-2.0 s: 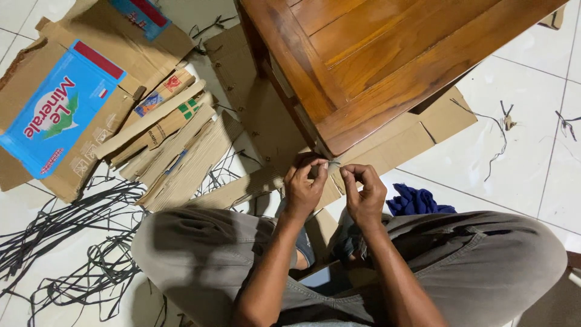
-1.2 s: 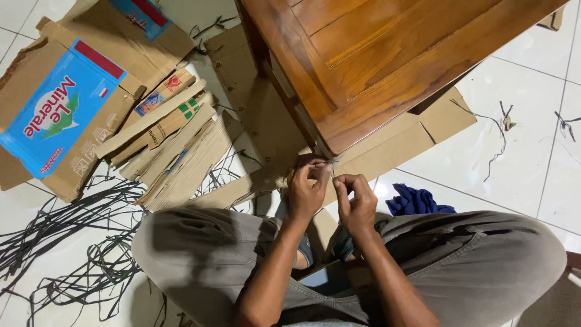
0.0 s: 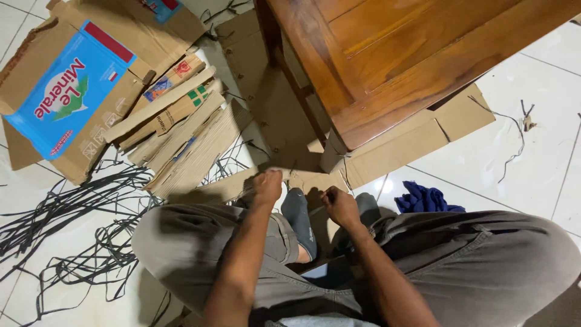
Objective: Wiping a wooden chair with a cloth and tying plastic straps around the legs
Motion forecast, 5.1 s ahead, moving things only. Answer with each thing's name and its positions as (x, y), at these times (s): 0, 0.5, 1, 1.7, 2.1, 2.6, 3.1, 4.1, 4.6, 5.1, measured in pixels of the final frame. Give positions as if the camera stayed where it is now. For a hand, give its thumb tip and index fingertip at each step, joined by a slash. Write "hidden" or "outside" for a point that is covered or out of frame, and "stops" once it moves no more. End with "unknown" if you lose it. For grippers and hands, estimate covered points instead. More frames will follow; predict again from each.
black plastic strap: (291, 173) (291, 173) (287, 174) (294, 171) (315, 164) (316, 164) (307, 154) (329, 156) (330, 175) (332, 179)
brown cardboard strip: (229, 187) (215, 200) (256, 196) stops
left hand: (277, 180)/(277, 177) (282, 200)/(270, 195) (283, 182)/(279, 183) (293, 169)/(292, 166) (312, 149)/(308, 145) (298, 148)/(292, 143) (294, 139)/(295, 138) (311, 158)/(301, 166) (332, 171)/(327, 171) (334, 175)/(331, 175)
right hand: (325, 198)/(326, 197) (322, 202)/(324, 201) (322, 202)/(325, 202) (323, 197)/(323, 196) (315, 188)/(310, 172) (330, 180)/(329, 183) (388, 167)/(385, 164) (356, 154)/(353, 159) (334, 181)/(335, 186) (332, 195)/(335, 196)

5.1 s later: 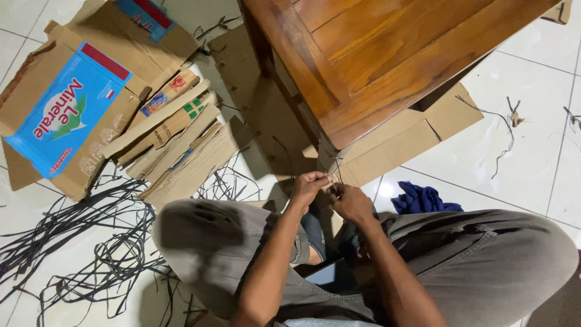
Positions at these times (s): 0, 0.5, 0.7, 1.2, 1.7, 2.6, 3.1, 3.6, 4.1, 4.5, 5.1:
black plastic strap: (331, 182) (325, 178) (326, 178) (324, 176) (326, 173) (326, 172) (329, 171) (329, 171) (333, 173) (330, 177) (330, 169)
left hand: (333, 178)/(329, 178) (327, 184)/(327, 180) (326, 187)/(326, 180) (320, 178)/(321, 175) (322, 170)/(323, 171) (326, 180)/(327, 172) (321, 174)/(320, 172) (316, 173)/(316, 173) (329, 182)/(329, 179) (328, 182)/(328, 181) (320, 172)/(319, 171)
right hand: (332, 198)/(335, 199) (327, 175)/(332, 178) (328, 175)/(331, 177) (327, 179)/(327, 175) (329, 175)/(329, 177) (329, 176)/(329, 175) (340, 175)/(344, 174) (343, 171)/(346, 171) (343, 175)/(345, 176) (330, 182)/(333, 186) (342, 178)/(343, 179)

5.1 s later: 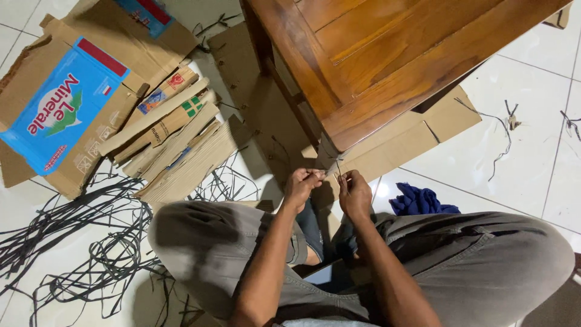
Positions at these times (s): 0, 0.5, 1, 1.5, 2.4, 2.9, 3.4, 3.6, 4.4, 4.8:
left hand: (320, 174)/(318, 172) (315, 172)/(315, 171) (328, 180)/(328, 178) (327, 188)/(328, 181) (318, 169)/(324, 172) (327, 174)/(327, 174) stops
right hand: (342, 180)/(343, 181) (343, 178)/(344, 178) (325, 186)/(328, 188) (332, 177)/(331, 179) stops

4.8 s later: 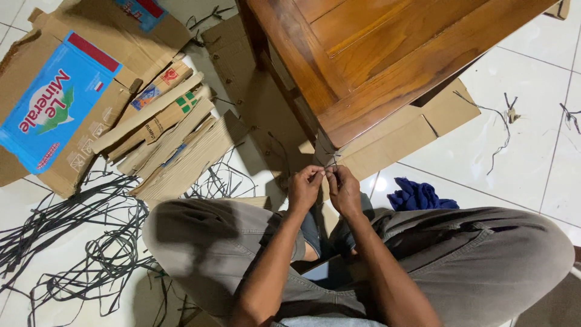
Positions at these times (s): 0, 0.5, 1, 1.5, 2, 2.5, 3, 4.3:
black plastic strap: (325, 170) (327, 169) (325, 167) (328, 170) (326, 173) (325, 177) (326, 185) (300, 176)
left hand: (322, 176)/(324, 172) (318, 171)/(319, 170) (316, 167)/(314, 169) (329, 171)/(327, 170) (327, 169)/(325, 167) (327, 177)/(326, 174) (303, 183)/(298, 175) (294, 162)/(286, 155)
right hand: (328, 173)/(328, 175) (333, 173)/(336, 171) (335, 176)/(337, 174) (332, 177)/(332, 180) (326, 183)/(326, 184) (326, 188)/(328, 192) (323, 200)/(326, 204) (308, 193)/(309, 177)

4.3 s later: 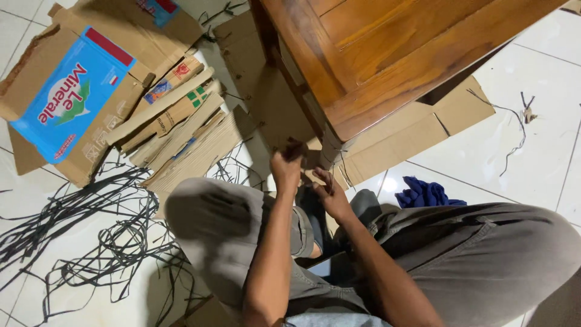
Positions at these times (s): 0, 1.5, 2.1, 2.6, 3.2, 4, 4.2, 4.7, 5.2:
black plastic strap: (307, 168) (279, 160) (266, 204) (259, 205) (241, 164) (228, 164) (236, 170) (256, 187) (279, 195)
left hand: (301, 154)/(294, 147) (259, 159)/(264, 134) (268, 201)/(270, 189) (248, 216)/(246, 211) (241, 210)/(237, 205) (219, 227)/(208, 213) (206, 227)/(198, 220) (188, 207)/(185, 208) (191, 203)/(194, 205)
right hand: (314, 185)/(316, 169) (290, 171)/(292, 179) (267, 206)/(267, 212) (261, 206)/(266, 202) (235, 167)/(232, 159) (236, 169)/(236, 164) (243, 178)/(244, 178) (264, 192)/(264, 192) (279, 195)/(282, 195)

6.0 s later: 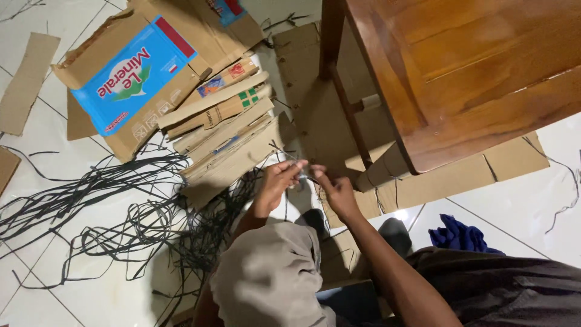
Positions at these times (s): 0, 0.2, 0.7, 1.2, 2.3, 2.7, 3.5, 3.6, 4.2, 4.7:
black plastic strap: (312, 180) (312, 180) (327, 190) (381, 217) hidden hidden hidden hidden hidden hidden
long black plastic strap: (292, 162) (300, 166) (298, 185) (286, 194) (360, 198) (365, 206) (362, 200) (365, 198) (359, 207) (359, 206)
left hand: (300, 164)/(303, 163) (309, 167)/(308, 165) (276, 170)/(275, 167) (287, 196)/(279, 196) (352, 183)/(349, 177) (356, 185)/(355, 179) (336, 189)/(333, 195) (340, 192)/(336, 195) (360, 203)/(356, 200) (359, 204)/(356, 202)
right hand: (315, 173)/(312, 174) (313, 185)/(311, 181) (338, 193)/(337, 197) (380, 204)/(380, 208) (385, 184)/(380, 182) (383, 180)/(378, 180) (381, 197)/(378, 198) (380, 200)/(378, 201) (361, 215)/(361, 217) (363, 216)/(360, 217)

